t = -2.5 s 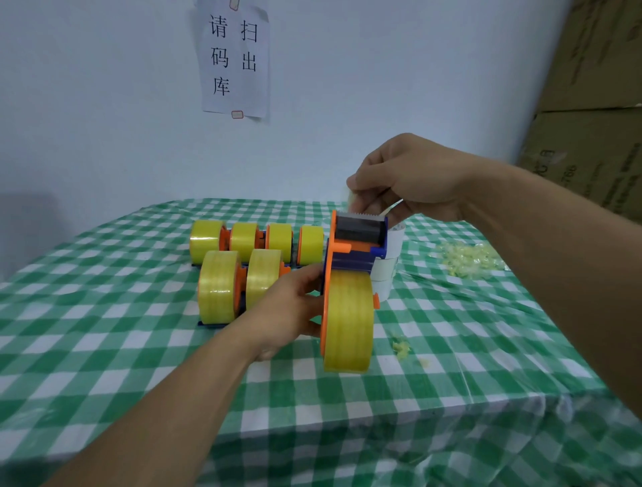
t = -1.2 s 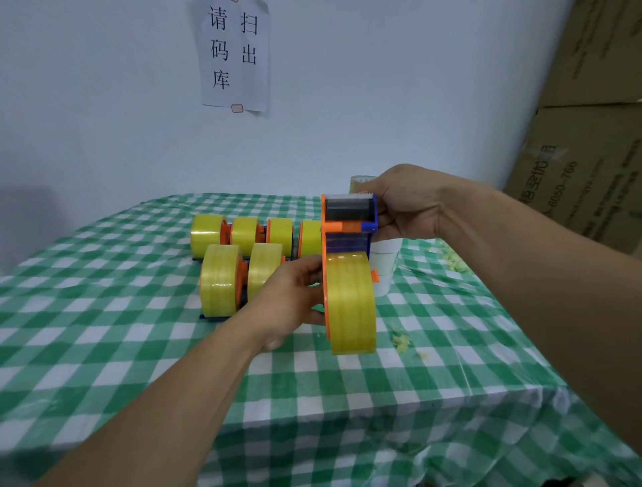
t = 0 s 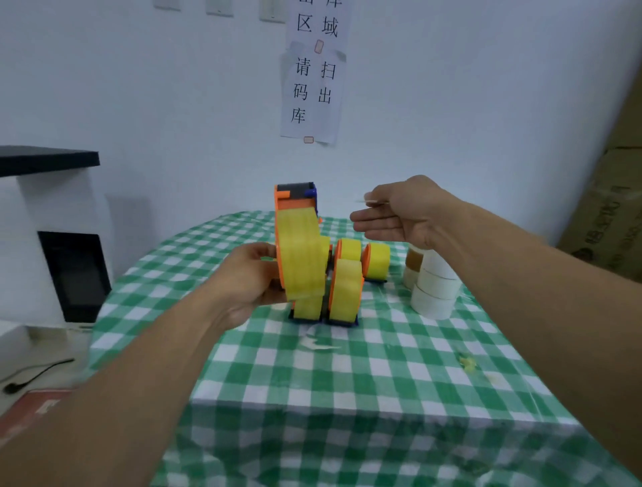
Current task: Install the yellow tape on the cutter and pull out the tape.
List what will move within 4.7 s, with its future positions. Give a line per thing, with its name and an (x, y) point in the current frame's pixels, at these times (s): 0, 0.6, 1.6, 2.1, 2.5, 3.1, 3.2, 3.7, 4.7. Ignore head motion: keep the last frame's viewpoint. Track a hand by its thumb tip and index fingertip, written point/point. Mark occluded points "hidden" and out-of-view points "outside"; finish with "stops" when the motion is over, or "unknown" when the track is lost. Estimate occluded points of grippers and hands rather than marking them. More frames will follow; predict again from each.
tape dispenser with yellow tape roll: (299, 244) (252, 278) (272, 285) (273, 284) (268, 285) stops
small piece of clear tape: (365, 202) (333, 209) (342, 220) (337, 222) (333, 223) (338, 224) (345, 227) (407, 290) (415, 303)
left hand: (289, 273)/(293, 265) (241, 292)/(257, 291) (253, 294)/(261, 296) (254, 296)/(263, 295) (246, 298)/(252, 301) (278, 220)/(277, 232) (331, 216)/(332, 237) (403, 299)/(410, 303) (405, 303)/(418, 306)
right hand: (367, 200)/(366, 208) (332, 204)/(332, 212) (339, 215)/(340, 222) (334, 217)/(334, 224) (331, 218)/(331, 225) (341, 219)/(342, 226) (350, 224)/(353, 231) (404, 280)/(411, 288) (420, 303)/(407, 299)

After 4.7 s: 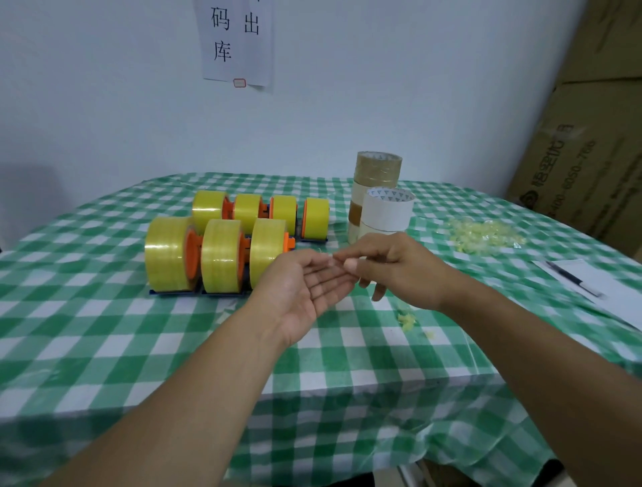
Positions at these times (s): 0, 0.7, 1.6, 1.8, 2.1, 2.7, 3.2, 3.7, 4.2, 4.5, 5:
small piece of clear tape: (342, 262) (353, 266) (351, 262) (354, 268) (349, 266) (352, 262) (348, 251) (370, 258) (398, 266) (411, 292) (414, 308)
left hand: (331, 264)/(346, 265) (348, 268)/(357, 272) (345, 261)/(356, 267) (348, 271)/(353, 270) (344, 269)/(345, 263) (347, 267)/(357, 268) (352, 252)/(359, 253) (371, 261)/(379, 263) (402, 271)/(407, 279) (400, 304)/(396, 278) (408, 326)/(405, 295)
right hand: (348, 262)/(334, 259) (357, 266)/(355, 266) (359, 271)/(361, 266) (358, 271)/(362, 270) (357, 273)/(354, 272) (357, 260)/(361, 262) (352, 252)/(352, 252) (377, 259)/(370, 257) (404, 273)/(399, 274) (415, 287)/(416, 295) (429, 311)/(417, 307)

